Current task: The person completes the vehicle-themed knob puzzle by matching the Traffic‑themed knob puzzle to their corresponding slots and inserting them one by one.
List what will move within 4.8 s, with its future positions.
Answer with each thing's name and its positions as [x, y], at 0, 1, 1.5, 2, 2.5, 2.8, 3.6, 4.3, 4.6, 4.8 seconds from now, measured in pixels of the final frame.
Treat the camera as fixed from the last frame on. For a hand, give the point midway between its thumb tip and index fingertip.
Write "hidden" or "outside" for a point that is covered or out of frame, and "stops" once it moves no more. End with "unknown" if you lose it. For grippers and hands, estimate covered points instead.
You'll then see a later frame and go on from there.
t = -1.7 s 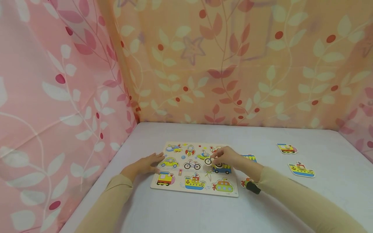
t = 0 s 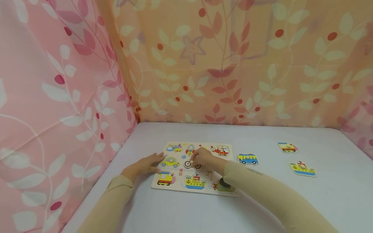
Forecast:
blue bus puzzle piece: [248, 159] [248, 159] [248, 159] [248, 159] [248, 159] [249, 160] [248, 159] [242, 158] [237, 160] [233, 163]
right hand: [190, 165] [217, 151] [235, 149] [244, 153] [249, 158] [250, 160] [248, 159] [241, 158] [236, 160] [232, 162]

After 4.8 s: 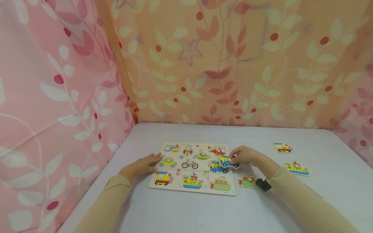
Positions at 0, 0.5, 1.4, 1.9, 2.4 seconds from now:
blue bus puzzle piece: [229, 162] [222, 164] [219, 167] stops
right hand: [228, 162] [222, 164] [219, 167] [224, 164] [246, 157]

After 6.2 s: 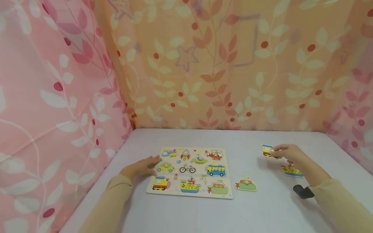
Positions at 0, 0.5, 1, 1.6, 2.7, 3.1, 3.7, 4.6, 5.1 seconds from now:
yellow and red train puzzle piece: [270, 151] [261, 151] [253, 153] [244, 154] [219, 161] [210, 163] [195, 171] [174, 181] [167, 184]
right hand: [271, 152] [262, 153] [253, 155] [244, 156] [219, 163] [209, 166] [195, 173] [173, 184] [166, 186]

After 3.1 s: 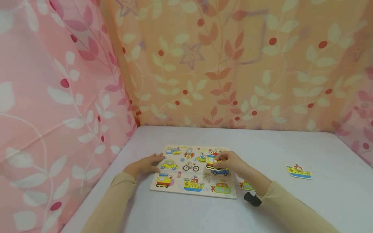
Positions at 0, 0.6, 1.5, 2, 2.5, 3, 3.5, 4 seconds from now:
yellow and red train puzzle piece: [214, 162] [199, 170] [177, 179] [170, 182] [163, 181] stops
right hand: [213, 165] [198, 171] [176, 182] [169, 184] [163, 184] [164, 185] [185, 177] [210, 170]

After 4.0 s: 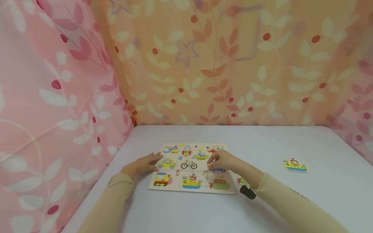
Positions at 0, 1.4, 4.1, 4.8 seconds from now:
yellow and blue ship puzzle piece: [295, 166] [295, 166] [290, 163] [263, 161]
right hand: [207, 167] [270, 156] [289, 159] [262, 157]

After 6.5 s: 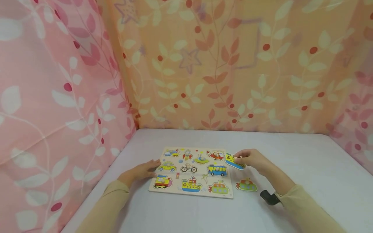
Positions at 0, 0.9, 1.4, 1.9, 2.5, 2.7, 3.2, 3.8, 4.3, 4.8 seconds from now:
yellow and blue ship puzzle piece: [235, 162] [219, 169] [210, 172] [202, 178] [193, 183] stops
right hand: [234, 161] [217, 166] [208, 171] [200, 177] [191, 183] [189, 184] [189, 186] [222, 171] [248, 174] [247, 184]

